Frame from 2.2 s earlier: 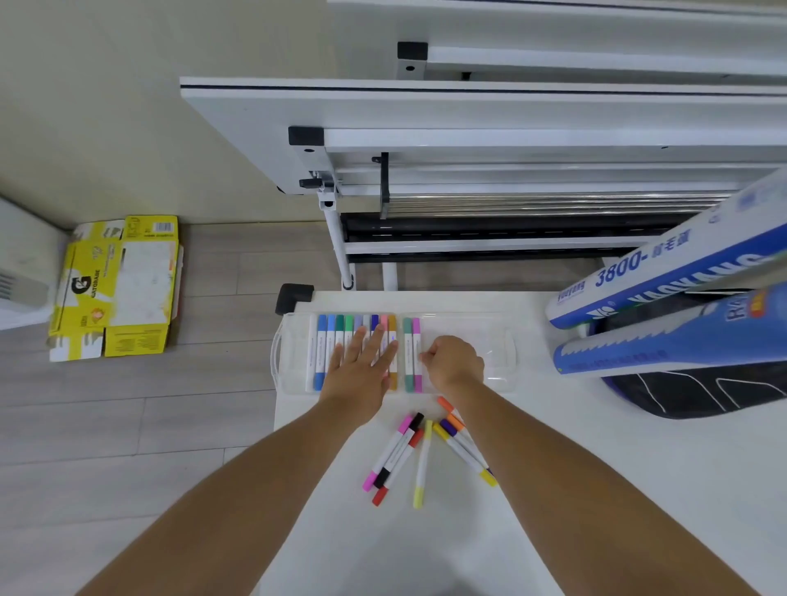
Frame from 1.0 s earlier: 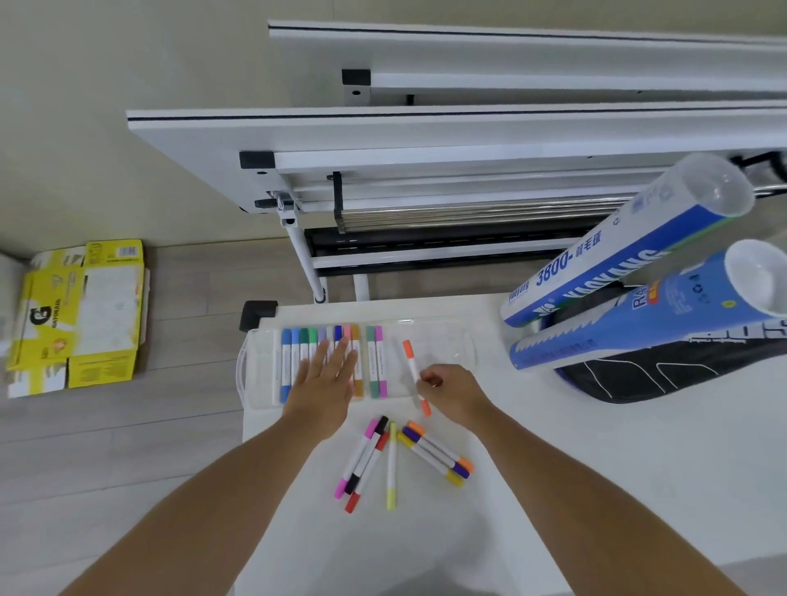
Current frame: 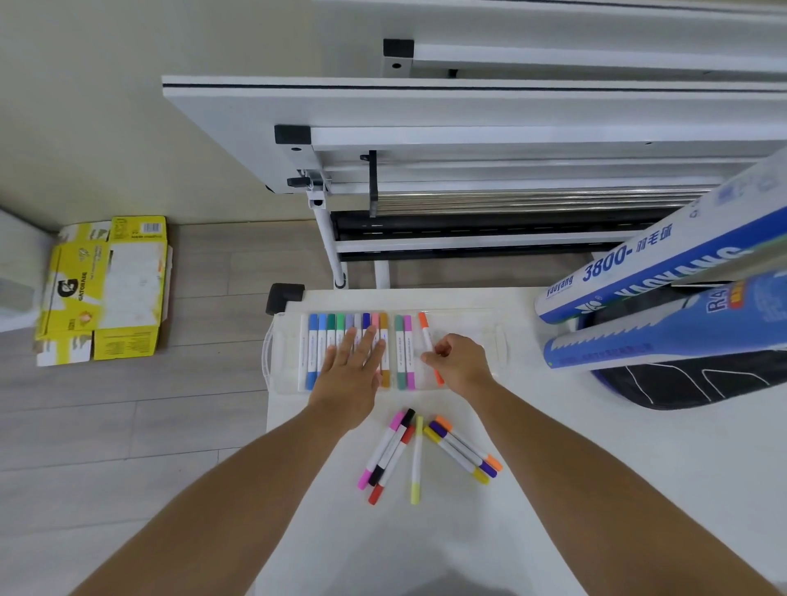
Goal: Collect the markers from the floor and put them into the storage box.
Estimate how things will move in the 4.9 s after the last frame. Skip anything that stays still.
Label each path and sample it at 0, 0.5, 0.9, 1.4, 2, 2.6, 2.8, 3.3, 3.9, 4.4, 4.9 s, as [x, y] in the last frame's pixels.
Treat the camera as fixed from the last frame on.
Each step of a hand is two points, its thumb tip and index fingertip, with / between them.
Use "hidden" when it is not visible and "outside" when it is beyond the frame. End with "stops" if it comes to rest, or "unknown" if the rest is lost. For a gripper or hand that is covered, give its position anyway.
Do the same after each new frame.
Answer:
light orange capped marker: [469, 442] [469, 442] [469, 442] [469, 442] [469, 442] [474, 401] [466, 374] [429, 352] stops
indigo capped marker: [462, 449] [462, 449] [462, 449] [462, 449] [462, 449] [462, 449] [462, 449] [462, 449] [462, 449] [459, 443] [470, 404]
left hand: [376, 372]/[379, 334] [377, 372]/[379, 334] [377, 371]/[378, 334] [377, 371]/[377, 334] [398, 392]/[421, 353] [380, 378]/[395, 338] [382, 377]/[390, 340] [398, 384]/[402, 348] [393, 381]/[401, 347] [388, 397]/[401, 364] [389, 389]/[401, 361]
right hand: [423, 352]/[436, 356] [411, 350]/[426, 358] [418, 342]/[422, 360] [416, 345]/[432, 354] [475, 441]/[483, 445] [473, 403]/[478, 409] [464, 376]/[469, 380] [424, 346]/[431, 355] [425, 352]/[440, 365] [464, 439]/[469, 444] [476, 404]/[479, 416]

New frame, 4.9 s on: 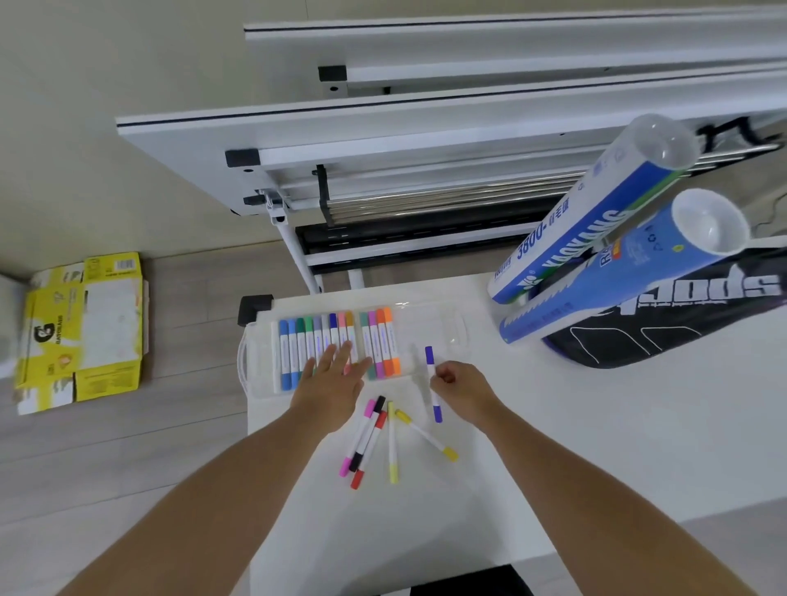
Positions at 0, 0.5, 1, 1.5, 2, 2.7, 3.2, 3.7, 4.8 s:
indigo capped marker: [434, 383] [418, 353] [402, 340] stops
golden yellow capped marker: [427, 435] [427, 435] [427, 435] [427, 435] [418, 428] [425, 350] [420, 340] [408, 338] [408, 338]
left hand: [358, 379]/[368, 353] [372, 372]/[382, 342] [379, 378]/[386, 346] [379, 378]/[386, 346] [362, 394]/[375, 364] [369, 374]/[379, 344] [370, 375]/[379, 344] [368, 376]/[378, 344] [353, 382]/[364, 355]
right hand: [438, 382]/[443, 393] [414, 349]/[419, 351] [398, 332]/[402, 334] [398, 330]/[418, 342] [408, 419]/[417, 397] [424, 351]/[428, 360] [413, 336]/[424, 344] [403, 333]/[413, 340] [391, 430]/[400, 433]

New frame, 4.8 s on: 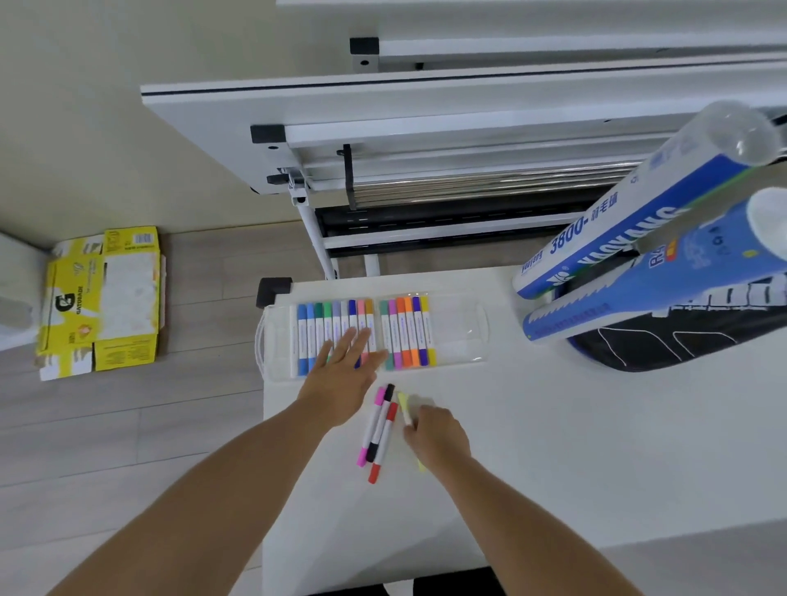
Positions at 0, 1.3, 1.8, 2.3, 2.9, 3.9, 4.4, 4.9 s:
pale yellow capped marker: [411, 428] [441, 329] stops
red capped marker: [384, 442] [384, 442] [384, 442] [384, 442] [384, 443] [455, 344] [452, 329] [444, 331]
left hand: [371, 372]/[383, 345] [398, 365]/[408, 336] [398, 365]/[409, 336] [396, 366]/[408, 336] [355, 378]/[368, 350] [399, 362]/[413, 331] stops
right hand: [408, 423]/[416, 426] [429, 325]/[442, 333] [427, 321]/[436, 330] [436, 327]/[443, 335] [377, 427]/[398, 430] [454, 343]/[448, 339] [453, 322]/[451, 326] [445, 321]/[452, 329]

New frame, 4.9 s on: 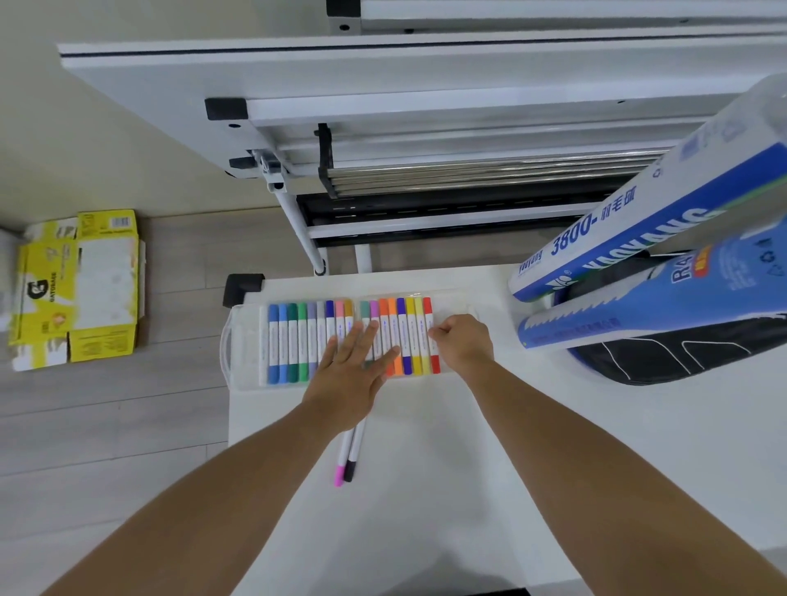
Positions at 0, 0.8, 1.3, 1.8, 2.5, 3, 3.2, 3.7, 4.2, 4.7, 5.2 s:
black capped marker: [357, 441] [353, 439] [366, 439] [445, 354] [441, 335] stops
pink capped marker: [346, 445] [346, 445] [346, 445] [346, 445] [346, 445] [346, 445] [346, 445] [345, 438] [433, 357] [455, 328] [448, 333]
left hand: [382, 373]/[396, 340] [313, 386]/[326, 355] [322, 383]/[335, 353] [379, 372]/[394, 342] [384, 378]/[397, 346] [379, 379]/[395, 347] [346, 384]/[361, 354] [300, 395]/[314, 362] [366, 370]/[380, 339] [393, 370]/[406, 340] [392, 370]/[405, 340]
right hand: [432, 325]/[440, 333] [347, 423]/[363, 425] [363, 421]/[369, 423] [446, 342]/[449, 355] [436, 323]/[443, 327] [440, 323]/[464, 338] [410, 351]/[424, 371] [342, 438]/[352, 434] [434, 365]/[424, 365] [458, 329]/[459, 339] [451, 330]/[461, 337]

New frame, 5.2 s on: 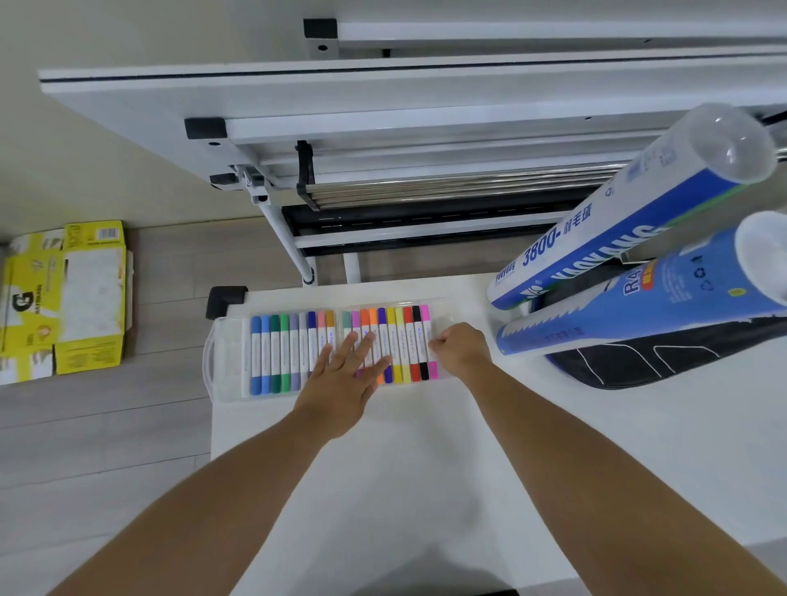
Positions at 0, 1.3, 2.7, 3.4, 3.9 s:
clear plastic marker case: [341, 349] [342, 349] [390, 356] [385, 355] [383, 342]
left hand: [374, 380]/[386, 350] [235, 359]/[233, 342] [424, 408]/[431, 352] [384, 400]/[393, 355] [399, 380]/[400, 336]
right hand: [431, 339]/[442, 345] [426, 355]/[448, 332] [480, 360]/[468, 363] [447, 336]/[449, 344] [445, 372]/[439, 383]

